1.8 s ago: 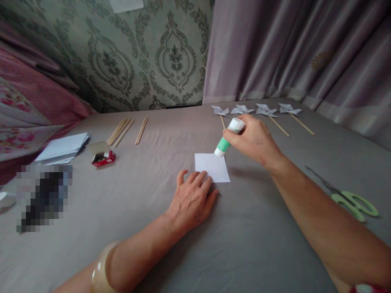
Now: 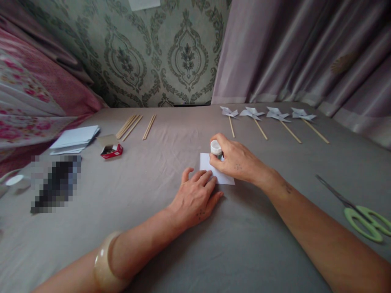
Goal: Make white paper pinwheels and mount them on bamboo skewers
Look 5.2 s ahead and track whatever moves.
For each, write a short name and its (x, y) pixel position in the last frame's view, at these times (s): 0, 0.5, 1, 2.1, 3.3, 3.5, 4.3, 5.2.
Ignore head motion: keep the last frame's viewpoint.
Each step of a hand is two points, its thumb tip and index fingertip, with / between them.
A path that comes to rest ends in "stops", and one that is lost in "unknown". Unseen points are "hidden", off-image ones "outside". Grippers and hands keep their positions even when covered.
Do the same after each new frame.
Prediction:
green and white glue stick: (216, 151) (238, 126) (209, 151) (118, 145) stops
left hand: (223, 193)/(219, 183) (218, 183)/(216, 175) (229, 170)/(220, 160) (132, 154)/(126, 153) (216, 175)/(218, 177) (219, 175)/(220, 177) (220, 172)/(218, 176) (220, 172)/(218, 177)
right hand: (213, 154)/(209, 145) (242, 117)/(245, 119) (219, 147)/(202, 165) (221, 183)/(220, 180) (225, 178)/(225, 179) (226, 174)/(223, 178) (228, 172)/(226, 169) (227, 172)/(220, 169)

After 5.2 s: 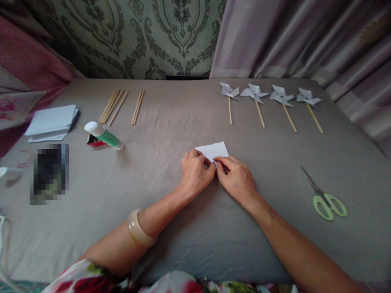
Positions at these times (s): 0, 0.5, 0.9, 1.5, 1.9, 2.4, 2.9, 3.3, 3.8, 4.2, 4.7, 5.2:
left hand: (212, 163)/(210, 168) (213, 163)/(211, 167) (205, 162)/(206, 164) (198, 158)/(199, 159) (193, 157)/(195, 158) (196, 159)/(197, 160) (214, 178)/(221, 171) (204, 175)/(208, 174) (196, 166)/(204, 165) (197, 163)/(204, 159) (200, 162)/(205, 161) (201, 163)/(204, 161)
right hand: (219, 164)/(212, 160) (219, 165)/(211, 159) (220, 166)/(212, 162) (219, 163)/(211, 162) (222, 160)/(210, 158) (215, 160)/(213, 158) (232, 159)/(230, 160) (217, 167)/(215, 170) (205, 175)/(204, 172) (206, 174)/(201, 174) (210, 165)/(205, 166) (210, 158)/(209, 157)

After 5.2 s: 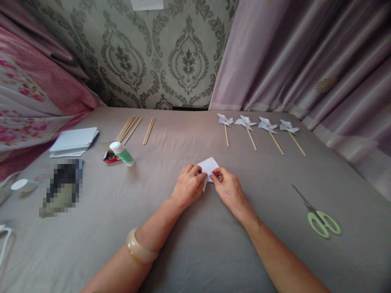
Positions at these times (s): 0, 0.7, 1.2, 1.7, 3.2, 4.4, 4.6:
white paper square (pinwheel head): (208, 169) (208, 170) (207, 170) (204, 172) (210, 174) (215, 177) (215, 176)
left hand: (204, 179)/(207, 178) (204, 178)/(207, 178) (204, 179)/(206, 179) (192, 169)/(193, 167) (202, 179)/(201, 175) (207, 183)/(209, 180) (206, 183)/(208, 180)
right hand: (212, 175)/(211, 175) (212, 175)/(208, 173) (212, 178)/(206, 176) (213, 173)/(208, 176) (230, 171)/(225, 168) (215, 194)/(212, 191) (213, 195)/(211, 192)

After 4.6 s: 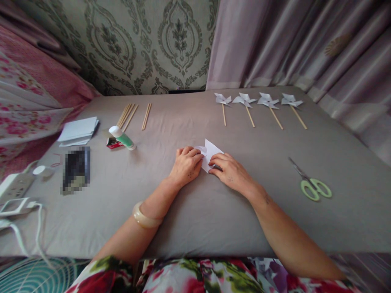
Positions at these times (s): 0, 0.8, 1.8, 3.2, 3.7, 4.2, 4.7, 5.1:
left hand: (202, 161)/(205, 158) (204, 162)/(205, 160) (203, 162)/(205, 160) (204, 162)/(204, 162) (204, 162)/(204, 161) (195, 153)/(196, 157) stops
right hand: (209, 171)/(208, 168) (210, 168)/(208, 171) (210, 155)/(208, 155) (209, 155)/(205, 159) (214, 158)/(207, 160) (211, 156)/(207, 158) (215, 154)/(206, 155) (222, 146)/(216, 144)

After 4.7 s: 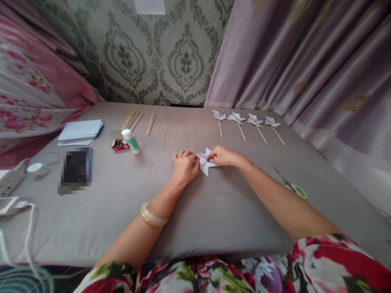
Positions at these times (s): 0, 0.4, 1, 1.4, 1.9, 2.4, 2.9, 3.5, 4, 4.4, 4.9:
left hand: (199, 159)/(199, 161) (200, 160)/(199, 164) (200, 166)/(200, 161) (200, 161)/(200, 159) (203, 170)/(203, 170) (204, 170)/(203, 171) (204, 170)/(203, 170) (204, 169)/(203, 171) (204, 170)/(203, 170) (204, 170)/(205, 168) (204, 170)/(206, 169)
right hand: (215, 161)/(206, 162) (221, 155)/(215, 153) (218, 165)/(217, 165) (211, 172)/(209, 173) (209, 175)/(207, 177) (209, 172)/(207, 175) (210, 164)/(207, 167) (207, 162)/(206, 163) stops

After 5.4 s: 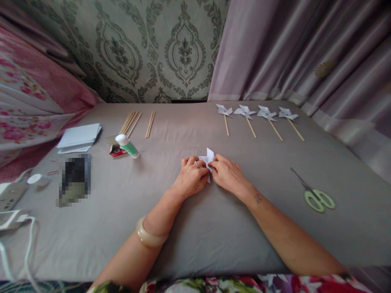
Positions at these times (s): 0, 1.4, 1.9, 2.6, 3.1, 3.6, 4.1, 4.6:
left hand: (208, 176)/(210, 175) (190, 156)/(192, 156) (188, 155)/(191, 156) (188, 156)/(190, 156) (190, 157)/(192, 157) stops
right hand: (214, 167)/(208, 169) (213, 168)/(208, 169) (215, 166)/(207, 166) (217, 165)/(209, 163) (216, 175)/(213, 172) (215, 176)/(213, 176) (214, 178)/(211, 178) (215, 173)/(214, 176)

